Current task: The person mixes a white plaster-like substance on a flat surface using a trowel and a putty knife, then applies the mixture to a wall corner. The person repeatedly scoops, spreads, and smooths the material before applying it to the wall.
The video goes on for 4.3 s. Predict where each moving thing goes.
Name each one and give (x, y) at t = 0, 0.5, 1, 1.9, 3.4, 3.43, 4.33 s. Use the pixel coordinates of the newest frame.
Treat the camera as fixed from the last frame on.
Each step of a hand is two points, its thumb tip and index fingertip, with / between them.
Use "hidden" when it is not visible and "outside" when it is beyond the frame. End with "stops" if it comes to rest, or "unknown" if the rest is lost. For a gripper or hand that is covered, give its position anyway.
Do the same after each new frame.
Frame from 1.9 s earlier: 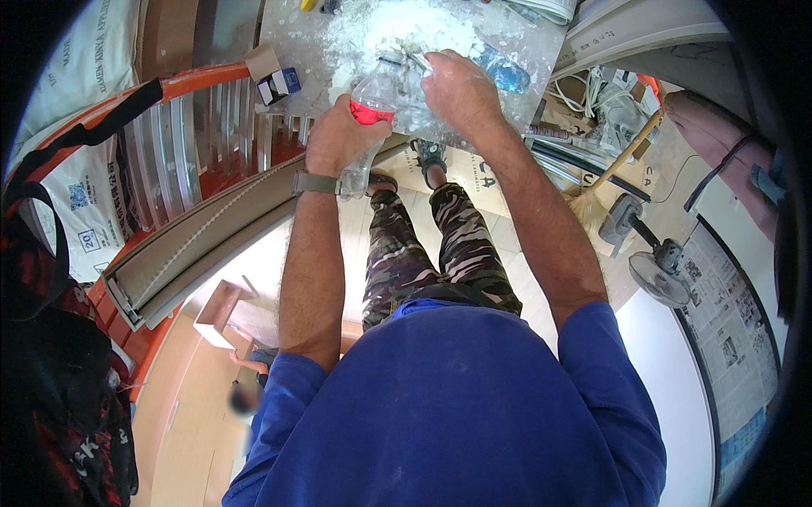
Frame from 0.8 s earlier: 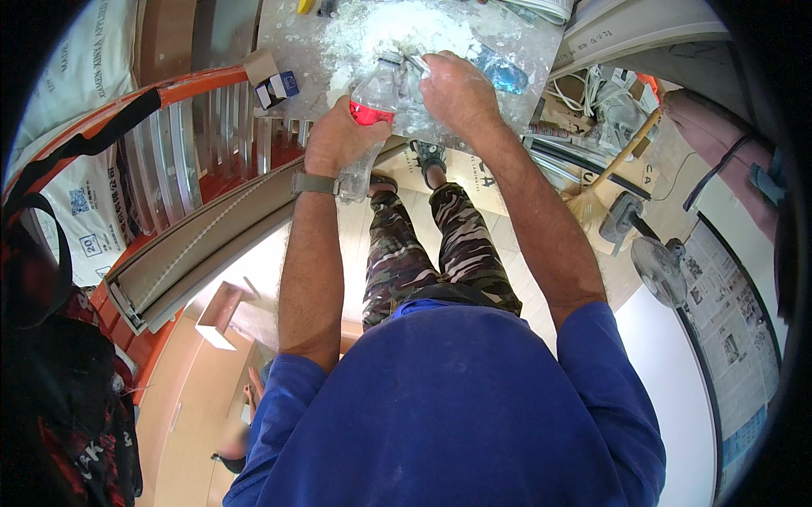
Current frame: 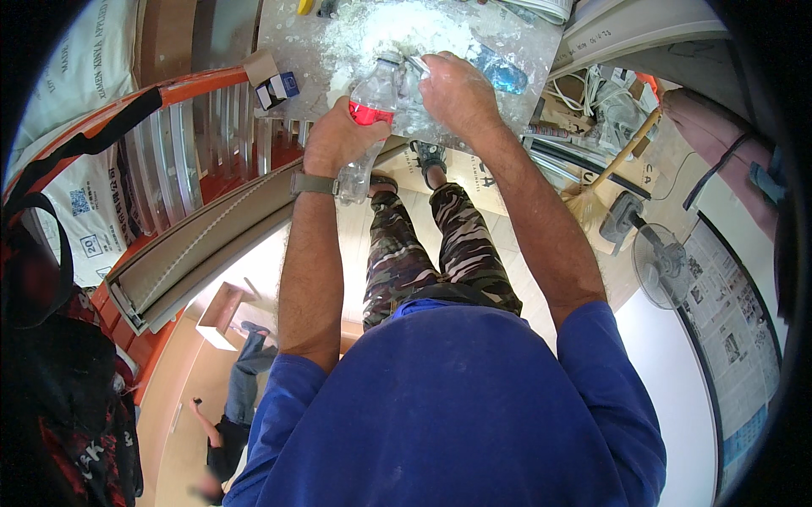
clear plastic bottle with red label: (368, 117) (319, 63) outside hidden outside stops
wide metal scraper with white grip: (416, 65) (435, 80) (439, 81) (414, 58) (475, 87) (479, 85) (567, 138)
left hand: (386, 131)/(358, 117) (350, 77)/(320, 53) outside outside (436, 150)/(435, 143) (447, 150)/(446, 142) (511, 71)/(514, 60)
right hand: (426, 84)/(427, 68) (445, 93)/(447, 80) (449, 94)/(449, 77) (422, 84)/(416, 66) (474, 69)/(481, 62) (483, 68)/(489, 63) (599, 133)/(593, 119)

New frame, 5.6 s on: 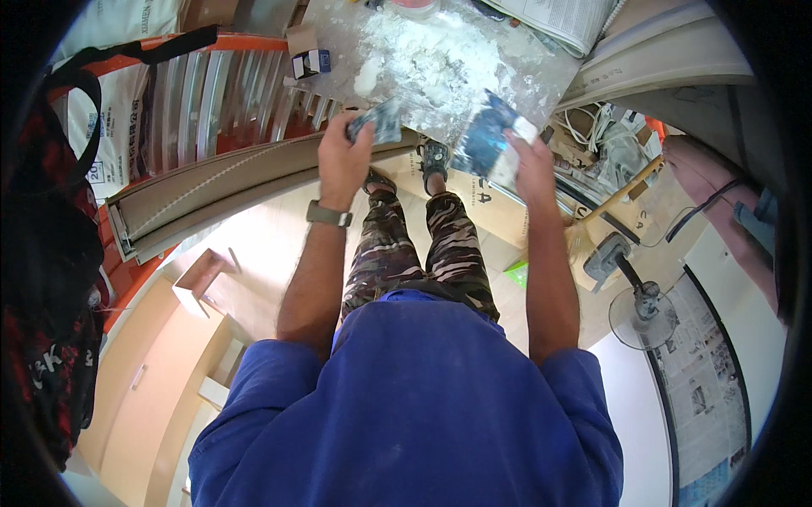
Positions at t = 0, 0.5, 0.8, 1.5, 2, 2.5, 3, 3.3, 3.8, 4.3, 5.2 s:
wide metal scraper with white grip: (494, 139) (458, 81) (447, 71) (454, 66) (453, 85) (491, 84) (485, 88) (469, 65) (450, 58) (454, 72) (478, 66)
small blue putty knife: (376, 124) (353, 132) (375, 101) (386, 77) (389, 62) (411, 78) (400, 115) (402, 110) (383, 75) (380, 72) (413, 68)
left hand: (371, 125)/(362, 124) (346, 141)/(345, 138) (376, 109)/(373, 110) (385, 84)/(376, 73) (393, 68)/(387, 52) (410, 89)/(407, 73) (400, 119)/(397, 105) (401, 119)/(398, 104) (380, 84)/(381, 72) (379, 75)/(380, 64) (411, 73)/(406, 58)
right hand: (512, 136)/(507, 128) (470, 73)/(474, 67) (456, 65)/(453, 48) (470, 78)/(462, 64) (459, 67)/(458, 63) (493, 68)/(490, 61) (471, 112)/(464, 89) (479, 93)/(470, 73) (467, 81)/(457, 55) (472, 89)/(458, 74) (484, 76)/(482, 57)

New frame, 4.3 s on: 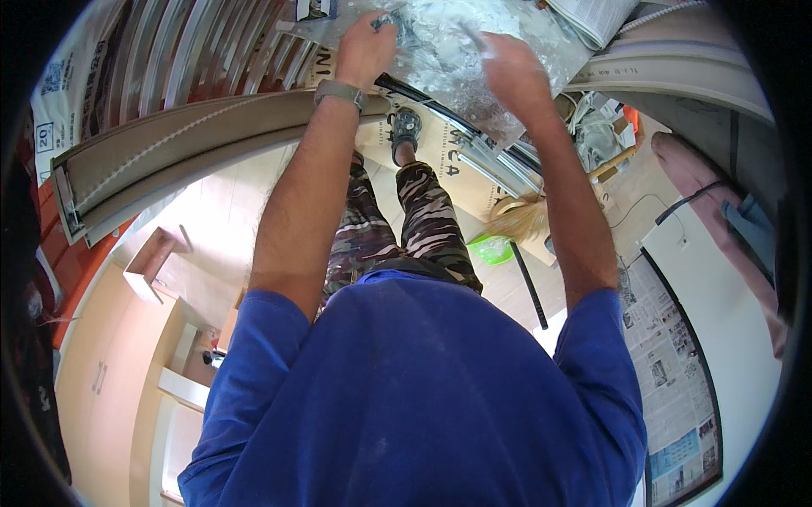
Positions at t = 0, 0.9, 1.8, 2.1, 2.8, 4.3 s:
wide metal scraper with white grip: (475, 38) (498, 37) (487, 51) (481, 56) (510, 73) (623, 120)
small blue putty knife: (392, 25) (440, 26) (420, 53) (437, 48) hidden (420, 174)
left hand: (390, 29)/(390, 19) (437, 30)/(430, 15) (418, 56)/(418, 45) (433, 53)/(436, 43) (458, 90)/(459, 64) (391, 187)/(414, 123)
right hand: (491, 58)/(479, 41) (504, 48)/(503, 29) (498, 70)/(494, 50) (489, 73)/(486, 55) (530, 63)/(522, 54) (597, 171)/(601, 136)

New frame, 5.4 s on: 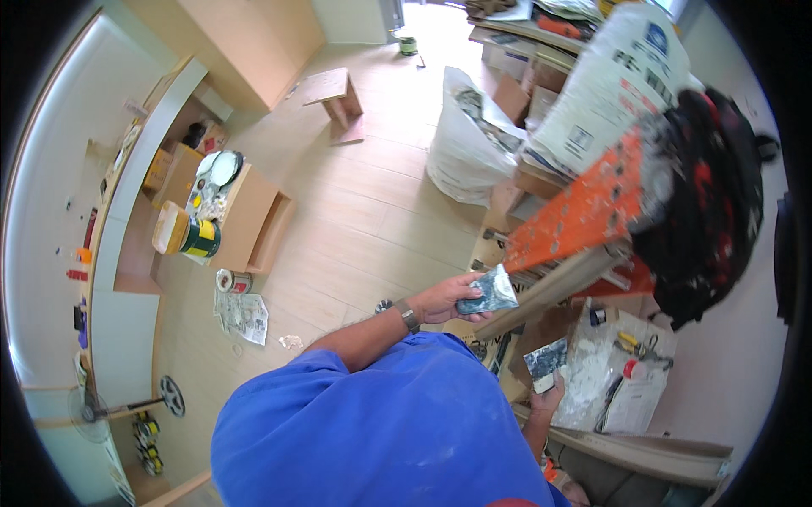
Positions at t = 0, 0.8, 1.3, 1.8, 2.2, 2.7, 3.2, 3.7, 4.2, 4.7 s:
wide metal scraper with white grip: (547, 363) (444, 194) (417, 77) (411, 36) (388, 0) outside outside outside outside (356, 5)
small blue putty knife: (488, 293) (302, 155) (298, 80) (318, 29) (330, 13) outside outside outside (330, 17) (343, 25)
left hand: (481, 290)/(492, 280) (295, 161)/(302, 152) (293, 84)/(301, 81) (315, 31)/(320, 30) (330, 12)/(332, 12) outside outside outside (330, 15)/(329, 18) (342, 25)/(343, 27)
right hand: (558, 371)/(556, 361) (452, 193)/(451, 184) (426, 75)/(423, 75) (417, 31)/(415, 33) outside outside outside outside outside (352, 1)/(352, 5)

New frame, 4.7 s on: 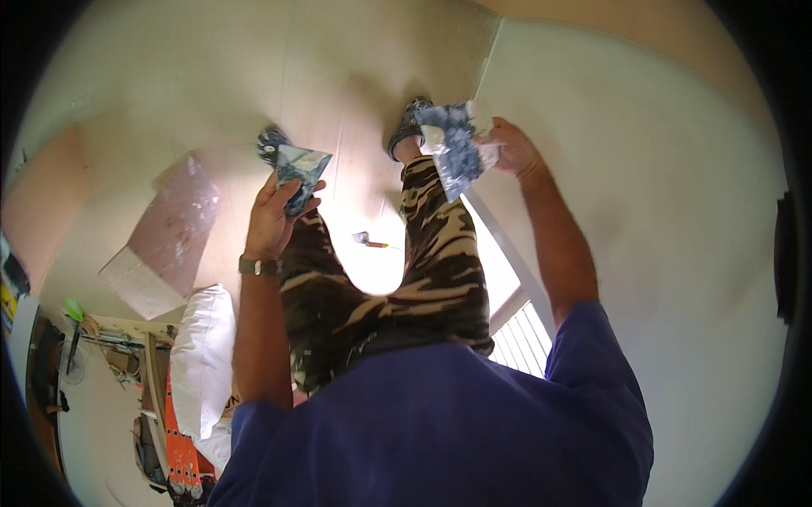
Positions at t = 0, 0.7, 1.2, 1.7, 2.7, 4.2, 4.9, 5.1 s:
wide metal scraper with white grip: (454, 148) (509, 57) (496, 62) (516, 81) (497, 110) (528, 71) (535, 75) (524, 98)
small blue putty knife: (299, 175) (296, 198) (294, 208) (286, 214) (288, 208) (290, 213) (289, 221) (289, 222)
left hand: (296, 180)/(304, 161) (289, 201)/(298, 190) (287, 210)/(298, 207) (278, 215)/(292, 209) (281, 209)/(295, 205) (280, 216)/(296, 211) (276, 224)/(292, 215) (275, 226)/(291, 217)
right hand: (479, 133)/(465, 124) (513, 49)/(508, 39) (506, 61)/(506, 61) (508, 95)/(511, 92) (486, 124)/(490, 116) (510, 83)/(517, 79) (516, 83)/(523, 80) (512, 102)/(517, 101)

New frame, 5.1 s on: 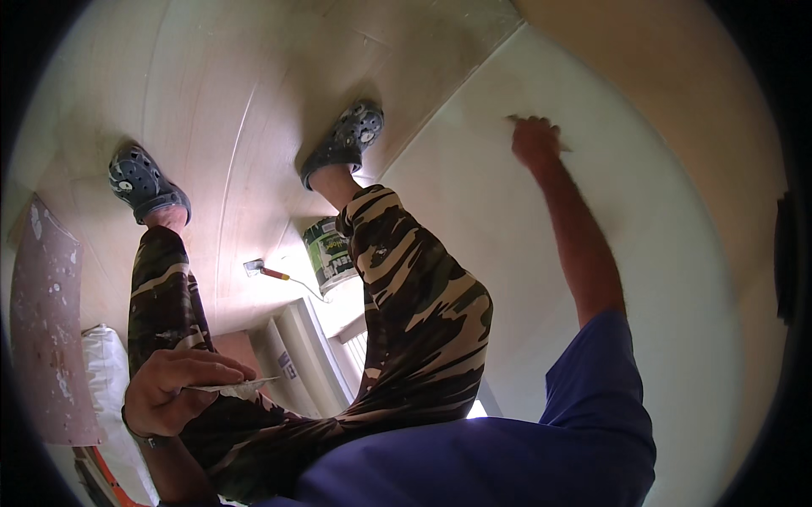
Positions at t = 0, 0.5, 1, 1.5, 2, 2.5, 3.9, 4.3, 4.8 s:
wide metal scraper with white grip: (538, 131) (538, 81) (491, 123) (467, 207) (564, 386) (569, 444) (525, 456) (521, 463) outside
small blue putty knife: (235, 388) (230, 387) (230, 393) (330, 440) outside outside outside outside outside
left hand: (209, 396)/(237, 380) (201, 397)/(233, 378) (205, 398)/(236, 380) (320, 458)/(334, 420) outside outside outside outside outside
right hand: (523, 132)/(526, 129) (515, 83)/(521, 83) (473, 132)/(477, 128) (481, 229)/(474, 207) (563, 394)/(572, 373) (565, 446)/(578, 432) (523, 454)/(537, 437) (517, 463)/(533, 445) outside/(560, 504)

